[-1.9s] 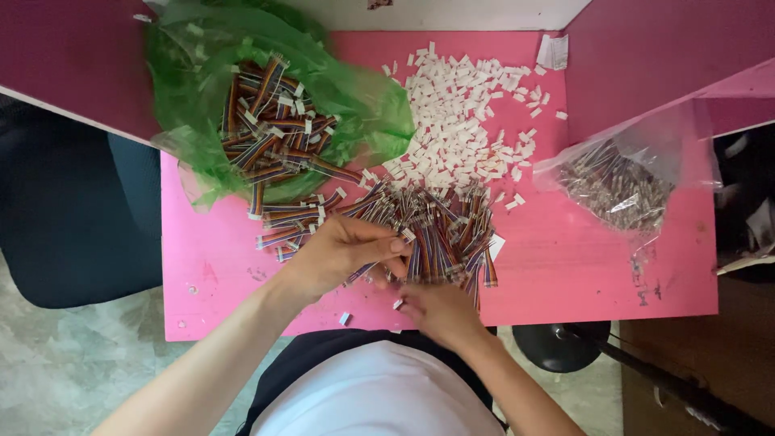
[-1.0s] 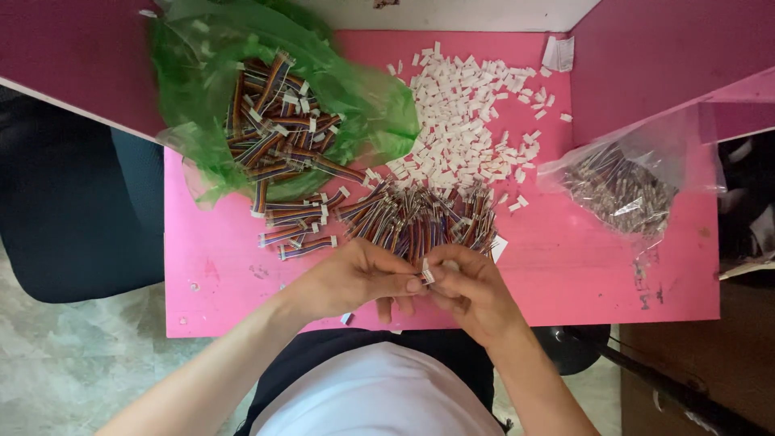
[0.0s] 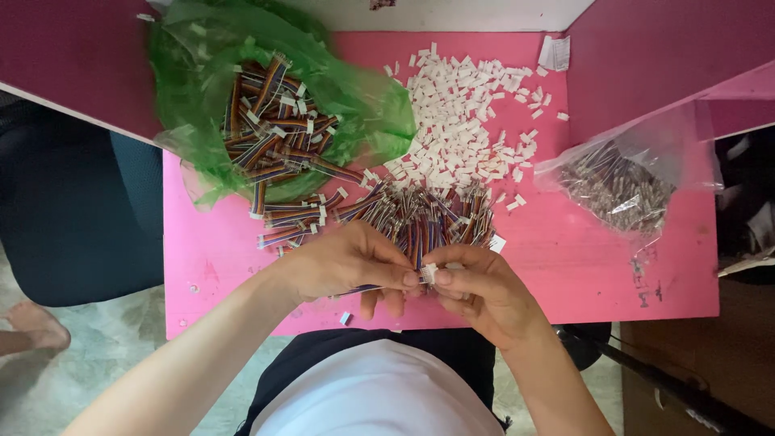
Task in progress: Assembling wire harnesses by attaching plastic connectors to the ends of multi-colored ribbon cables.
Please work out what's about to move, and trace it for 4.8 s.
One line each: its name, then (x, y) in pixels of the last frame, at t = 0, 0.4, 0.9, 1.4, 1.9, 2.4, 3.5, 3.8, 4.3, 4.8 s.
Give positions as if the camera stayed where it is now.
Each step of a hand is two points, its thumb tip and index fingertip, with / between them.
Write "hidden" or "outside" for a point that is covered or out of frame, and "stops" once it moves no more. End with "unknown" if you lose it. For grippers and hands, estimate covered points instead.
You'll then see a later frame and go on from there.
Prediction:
multi-colored ribbon cable: (373, 286) (395, 274) (406, 265) (401, 257) (350, 231) hidden hidden hidden hidden hidden
multi-colored ribbon cable: hidden hidden hidden hidden (457, 248) (459, 234) (432, 290) (422, 282) (424, 267) (402, 278)
white plastic connector: (429, 275) (431, 273) (437, 263) (432, 259) hidden hidden hidden hidden hidden hidden
left hand: (411, 281)/(410, 296) (422, 286)/(415, 297) (428, 276)/(422, 285) (422, 268)/(415, 274) (373, 234)/(374, 216) (450, 247)/(462, 249) (456, 271)/(467, 282) (445, 263)/(453, 277) (439, 270)/(443, 275) (430, 265)/(441, 275)
right hand: (446, 276)/(431, 264) (447, 274)/(435, 264) (441, 270)/(437, 258) (437, 264)/(431, 253) (452, 267)/(463, 269) (475, 260)/(467, 271) (458, 243)/(454, 256) (458, 241)/(446, 244) (462, 246)/(449, 249) (466, 261)/(451, 246)

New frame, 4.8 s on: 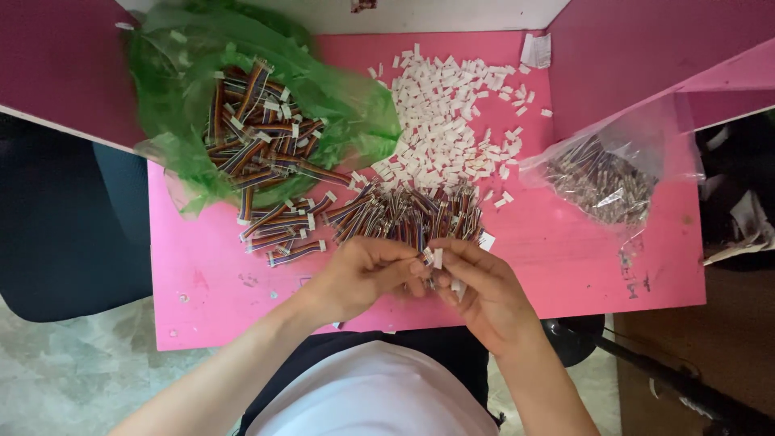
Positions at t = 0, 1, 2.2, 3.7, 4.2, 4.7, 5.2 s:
multi-colored ribbon cable: (387, 281) (383, 291) (392, 281) (391, 264) (398, 262) (403, 263) (390, 266)
white plastic connector: (437, 258) (434, 279) (428, 275) (418, 268) (429, 262) (431, 261) (420, 262)
left hand: (414, 267)/(427, 276) (416, 285)/(416, 300) (414, 281)/(409, 289) (397, 279)/(392, 283) (402, 282)/(416, 264) (405, 279)/(400, 274) (405, 274)/(402, 272)
right hand: (452, 261)/(436, 247) (452, 282)/(438, 264) (440, 280)/(433, 268) (417, 278)/(416, 265) (439, 265)/(431, 258) (442, 265)/(432, 255) (427, 273)/(421, 261)

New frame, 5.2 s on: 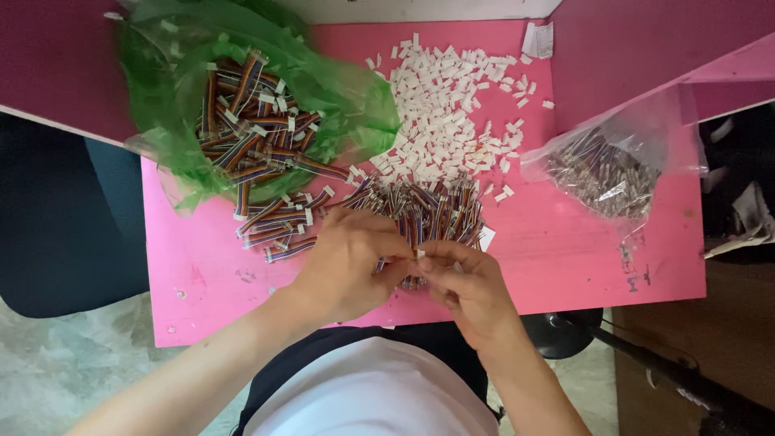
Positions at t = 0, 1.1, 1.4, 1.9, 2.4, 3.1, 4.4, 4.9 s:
multi-colored ribbon cable: (390, 259) (279, 206) stops
multi-colored ribbon cable: hidden hidden (404, 251) (406, 247) (401, 277) (396, 275) (399, 265) (395, 270)
white plastic connector: (420, 256) (336, 205) (313, 190) stops
left hand: (405, 268)/(402, 266) (290, 205)/(283, 206) (379, 246)/(370, 247) (404, 220)/(422, 221) (424, 252)/(434, 262) (420, 272)/(430, 281) (429, 257)/(440, 261) (423, 268)/(420, 280)
right hand: (427, 267)/(422, 254) (407, 266)/(428, 271) (415, 267)/(417, 273) (409, 280)/(405, 283) (440, 233)/(426, 242) (447, 249)/(433, 254) (455, 256)/(440, 247) (459, 258)/(441, 251)

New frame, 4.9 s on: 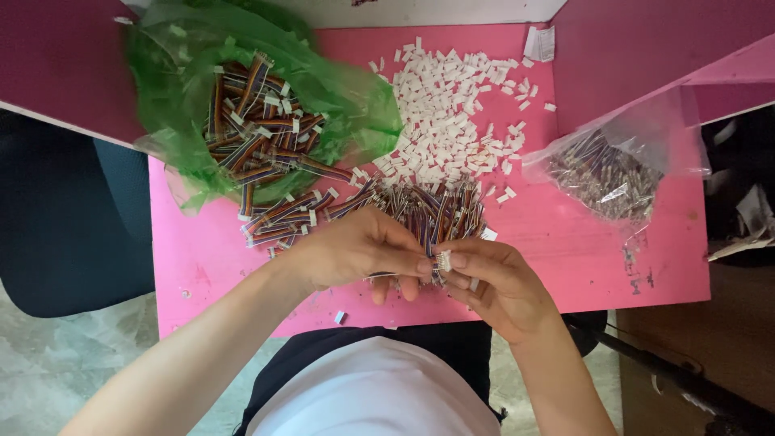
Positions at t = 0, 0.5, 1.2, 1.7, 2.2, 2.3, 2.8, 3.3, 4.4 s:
multi-colored ribbon cable: (397, 271) (395, 270) (397, 270) (397, 270) (394, 266) (395, 263) (394, 256) (387, 256) hidden
white plastic connector: (444, 260) (438, 261) (438, 265) (434, 268) (428, 264) (430, 263) (425, 254) (416, 256) hidden
left hand: (424, 269)/(422, 281) (420, 270)/(418, 281) (420, 274)/(421, 283) (418, 273)/(417, 285) (412, 269)/(412, 279) (418, 272)/(418, 283) (412, 263)/(404, 274) (396, 269)/(391, 270) (427, 214)/(436, 219)
right hand: (460, 259)/(442, 252) (455, 261)/(437, 254) (456, 264)/(436, 255) (453, 271)/(438, 257) (440, 266)/(431, 257) (445, 267)/(433, 256) (430, 260)/(427, 252) (422, 259)/(417, 253) (450, 229)/(432, 243)

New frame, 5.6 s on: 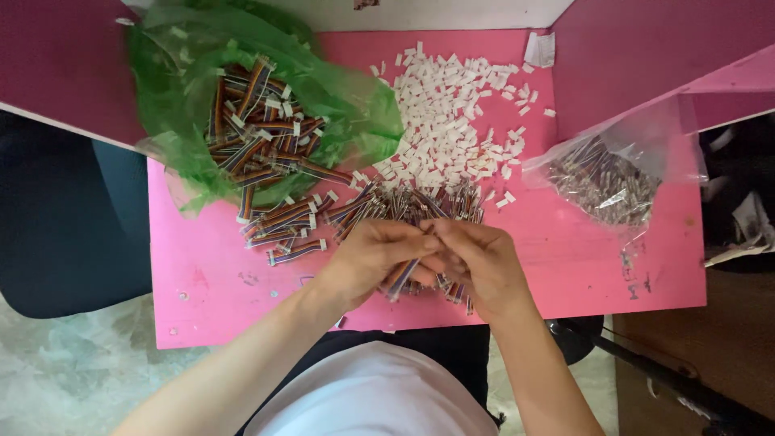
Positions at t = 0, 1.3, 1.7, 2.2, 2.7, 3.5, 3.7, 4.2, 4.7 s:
multi-colored ribbon cable: (408, 269) (398, 270) (421, 293) (416, 305) (407, 307) (390, 306) (386, 305) (388, 300) (403, 279)
white plastic connector: hidden hidden hidden (458, 296) (453, 295) (447, 292) (445, 293) (438, 286) (434, 278)
left hand: (431, 244)/(439, 254) (419, 251)/(427, 256) (447, 291)/(452, 299) (442, 307)/(447, 316) (437, 305)/(438, 316) (428, 303)/(425, 314) (427, 302)/(424, 314) (423, 295)/(416, 307) (423, 291)/(415, 303)
right hand: (449, 225)/(432, 230) (758, 382)/(735, 361) (552, 302)/(542, 277) (465, 298)/(449, 278) (459, 305)/(440, 287) (465, 292)/(449, 280) (464, 293)/(449, 280) (450, 288)/(443, 276) (440, 289)/(436, 278)

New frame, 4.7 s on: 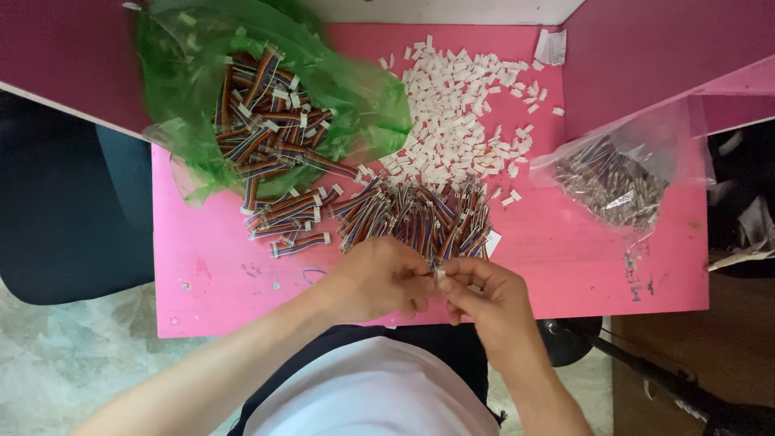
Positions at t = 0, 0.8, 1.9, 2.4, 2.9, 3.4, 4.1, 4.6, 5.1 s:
multi-colored ribbon cable: (409, 276) (404, 276) (279, 205) stops
multi-colored ribbon cable: hidden hidden (439, 240) (425, 252) (423, 296) (423, 297) (418, 298) (403, 282) (399, 286)
white plastic connector: (440, 276) (431, 281) (299, 184) stops
left hand: (429, 288)/(420, 300) (401, 292)/(401, 291) (436, 254)/(437, 260) (419, 226)/(438, 227) (446, 272)/(457, 279) (446, 277)/(457, 283) (439, 267)/(447, 285) (424, 277)/(434, 287) (424, 289)/(431, 301)
right hand: (445, 287)/(441, 276) (435, 286)/(430, 277) (458, 267)/(451, 268) (449, 280)/(440, 273) (457, 249)/(443, 253) (463, 249)/(452, 249) (454, 254)/(444, 251) (457, 267)/(444, 247) (456, 263)/(445, 256)

